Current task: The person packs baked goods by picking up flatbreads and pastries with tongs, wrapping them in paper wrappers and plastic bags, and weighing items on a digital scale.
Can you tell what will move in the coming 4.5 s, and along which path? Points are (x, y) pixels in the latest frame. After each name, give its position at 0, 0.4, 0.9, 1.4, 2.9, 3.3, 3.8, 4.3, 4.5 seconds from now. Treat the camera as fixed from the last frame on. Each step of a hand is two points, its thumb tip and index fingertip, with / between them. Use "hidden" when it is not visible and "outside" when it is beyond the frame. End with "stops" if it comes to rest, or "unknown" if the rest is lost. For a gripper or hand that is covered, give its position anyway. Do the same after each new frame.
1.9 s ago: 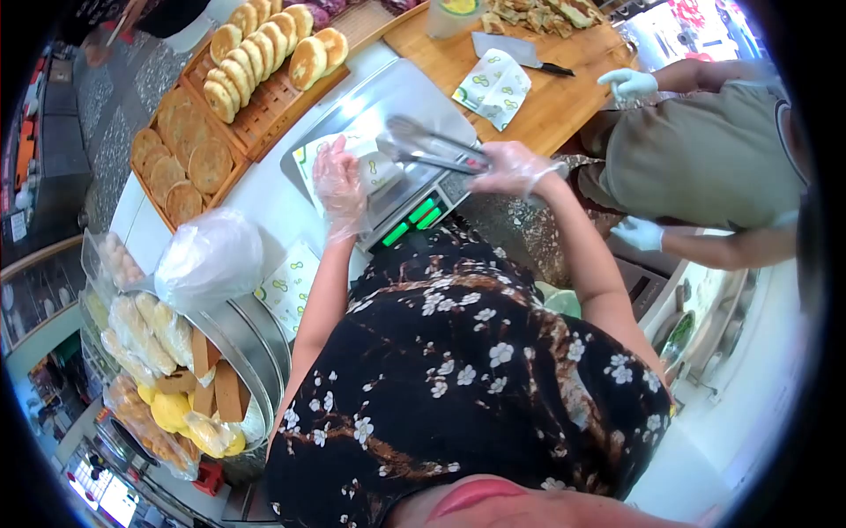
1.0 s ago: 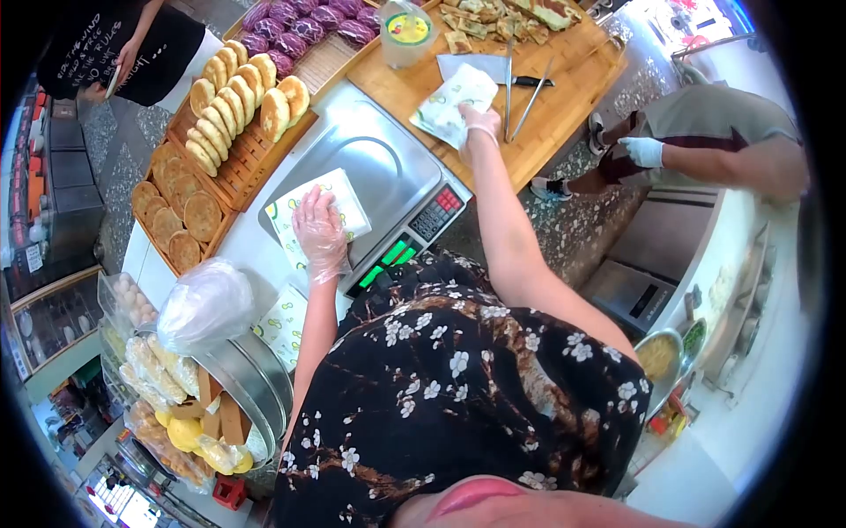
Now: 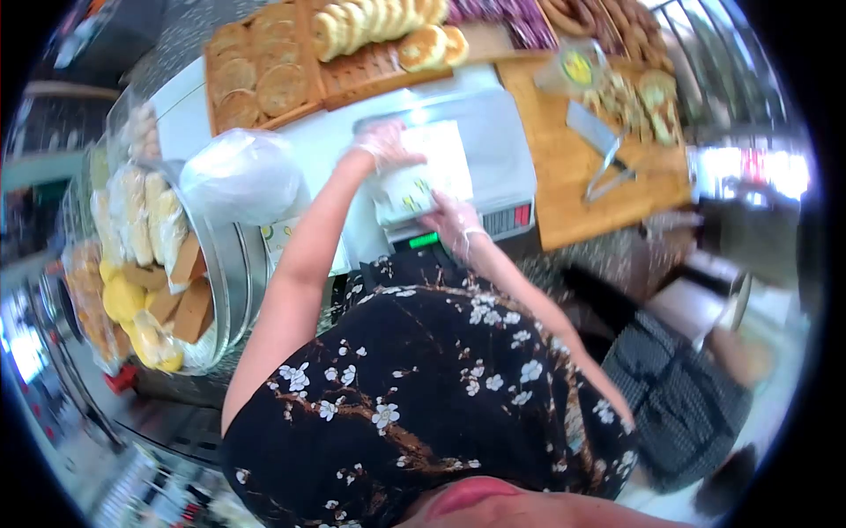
white paper wrapper with green print: (434, 156) (425, 154) (437, 166) (496, 163) (587, 169) (516, 224) (474, 222) (475, 161) (472, 159)
white paper wrapper with green print: (412, 189) (430, 179) hidden hidden hidden hidden hidden hidden hidden
clear plastic bag: hidden hidden (225, 196) (234, 189) (439, 155) (429, 150) (454, 132) (480, 141) (485, 137)
left hand: (419, 161)/(400, 134) (412, 196)/(404, 159) (268, 141)/(244, 131) (208, 143)/(208, 139) (400, 129)/(394, 124) (385, 89)/(372, 85) (431, 115)/(436, 112) (413, 204)/(406, 204) (458, 198)/(421, 177)
right hand: (433, 193)/(430, 195) (446, 194)/(465, 153) (458, 187)/(447, 162) (523, 163)/(494, 141) (599, 190)/(579, 173) (532, 209)/(523, 195) (488, 197)/(454, 187) (504, 149)/(506, 147) (499, 147)/(514, 140)

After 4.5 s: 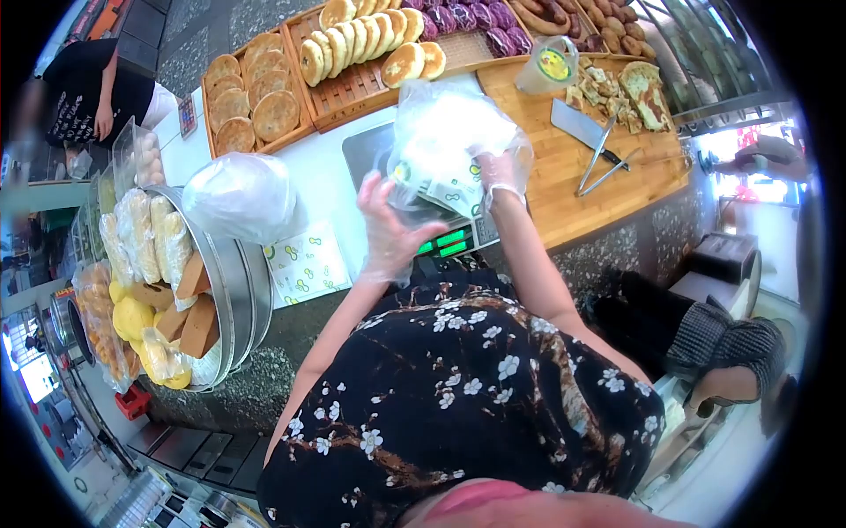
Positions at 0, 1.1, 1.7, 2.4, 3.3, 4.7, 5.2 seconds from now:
white paper wrapper with green print: (443, 161) (395, 153) (396, 160) (233, 144) hidden hidden hidden
clear plastic bag: (453, 139) (418, 162) (408, 164) (238, 135) (188, 156) stops
left hand: (429, 201)/(392, 185) (371, 213)/(379, 209) (422, 259)/(424, 239) (217, 271)/(213, 268) (217, 269)/(205, 258) (360, 208)/(372, 210) (343, 236)/(339, 233)
right hand: (467, 147)/(483, 138) (486, 154)/(486, 152) (427, 197)/(425, 200) (217, 75)/(220, 70) (189, 138)/(194, 132) (495, 139)/(500, 146) (551, 54)/(567, 52)

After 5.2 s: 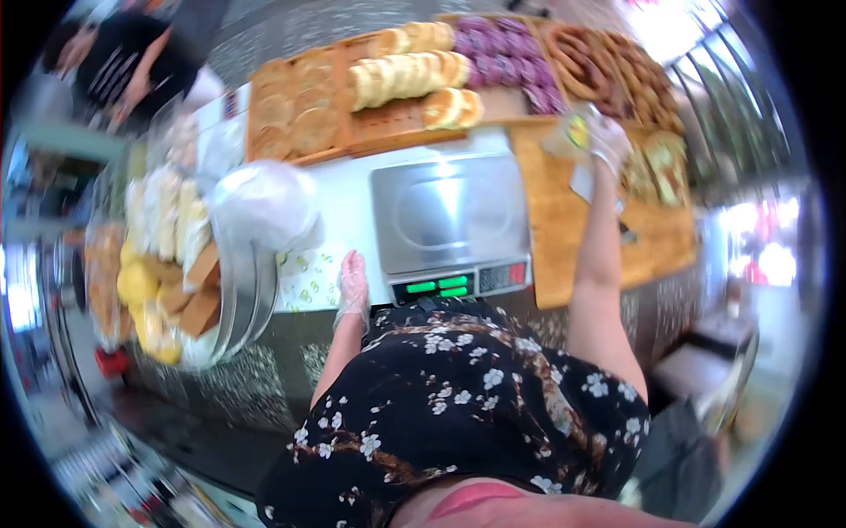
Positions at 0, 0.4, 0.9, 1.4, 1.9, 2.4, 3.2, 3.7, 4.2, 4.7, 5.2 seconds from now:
bagged drink cup with yellow lid: (571, 133) (514, 95) (163, 128) (179, 140) stops
left hand: (357, 257)/(354, 253) (271, 284)/(269, 276) (213, 280)/(218, 262) (149, 261)/(188, 239) (178, 268)/(200, 244) (265, 260)/(256, 253) (373, 305)/(373, 288) (363, 321)/(364, 309) (368, 318)/(371, 306) (371, 317)/(373, 309) (389, 320)/(393, 313)
right hand: (584, 118)/(601, 117) (501, 32)/(510, 47) (140, 93)/(146, 98) (156, 131)/(164, 125) (157, 114)/(158, 102) (336, 196)/(339, 191) (415, 251)/(421, 228) (509, 483)/(497, 461) (614, 490)/(542, 459) (399, 264)/(413, 294) (384, 320)/(391, 311)

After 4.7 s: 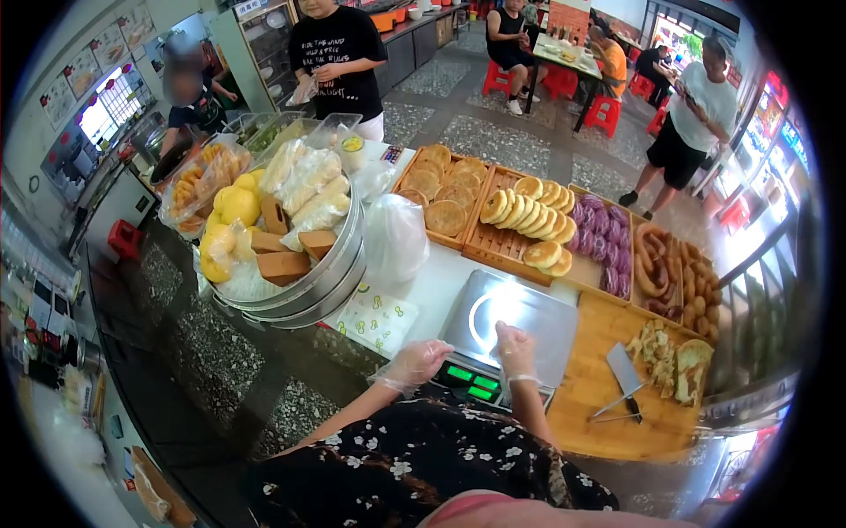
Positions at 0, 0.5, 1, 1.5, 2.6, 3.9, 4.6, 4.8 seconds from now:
left hand: (445, 355)/(450, 350) (459, 362)/(464, 359) (448, 349)/(453, 343) (458, 353)/(465, 347) (463, 352)/(468, 349) (456, 325)/(449, 322) (453, 322)/(454, 332) (453, 329)/(449, 339)
right hand: (499, 321)/(494, 347) (476, 348)/(480, 347) (585, 310)/(571, 326) (505, 326)/(503, 347) (566, 327)/(549, 348) (572, 340)/(556, 345) (576, 365)/(561, 374) (576, 373)/(578, 379)

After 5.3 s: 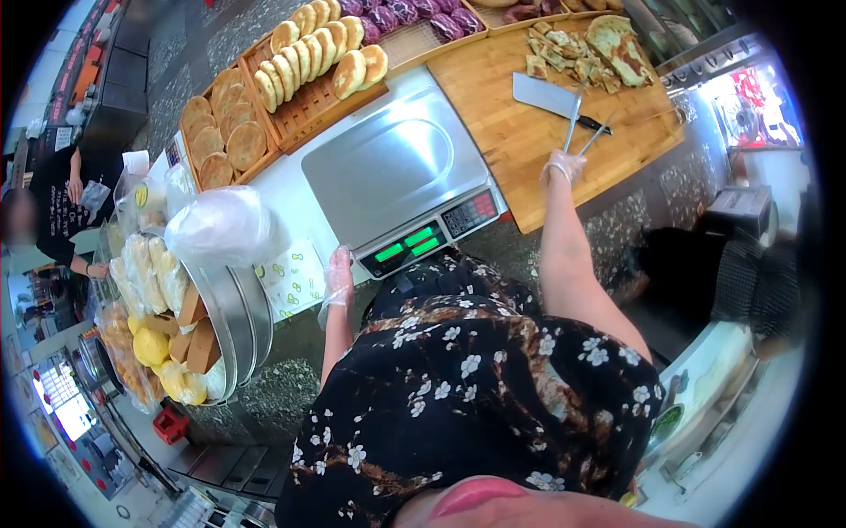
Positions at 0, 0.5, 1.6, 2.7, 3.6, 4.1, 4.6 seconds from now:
metal tongs: (580, 131) (469, 60) (308, 142) (504, 76) (492, 113) (507, 142) (527, 130)
left hand: (340, 249)/(344, 248) (341, 258)/(336, 253) (176, 479)/(175, 475) (349, 269)/(329, 247) (352, 271)/(328, 248) (350, 273)/(328, 245) (338, 253)/(309, 256)
right hand: (560, 154)/(570, 157) (459, 125)/(475, 123) (333, 191)/(345, 194) (483, 131)/(500, 131) (494, 159)/(512, 156) (511, 191)/(529, 185) (531, 178)/(536, 180)

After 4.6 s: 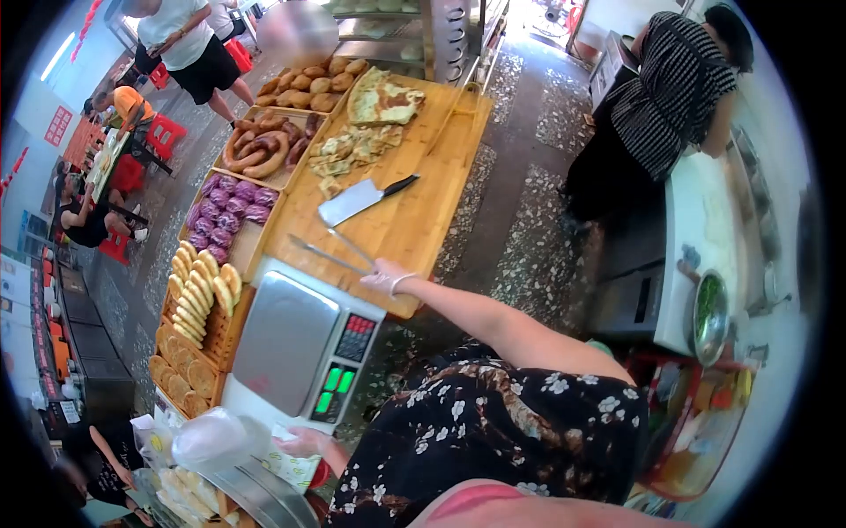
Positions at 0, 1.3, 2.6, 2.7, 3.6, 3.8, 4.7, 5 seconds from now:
metal tongs: (337, 251) (499, 62) (505, 96) (498, 99) (294, 334) (249, 323) (244, 219) (239, 196)
left hand: (290, 421)/(274, 433) (469, 96)/(467, 95) (501, 147)/(494, 146) (496, 176)/(489, 175) (365, 399)/(361, 395) (302, 384)/(299, 380) (228, 277)/(231, 274) (232, 268)/(236, 265)
right hand: (362, 282)/(375, 276) (501, 76)/(505, 81) (515, 110)/(517, 113) (506, 117)/(508, 120) (326, 354)/(329, 345) (279, 351)/(283, 343) (245, 251)/(255, 246) (244, 228)/(256, 217)

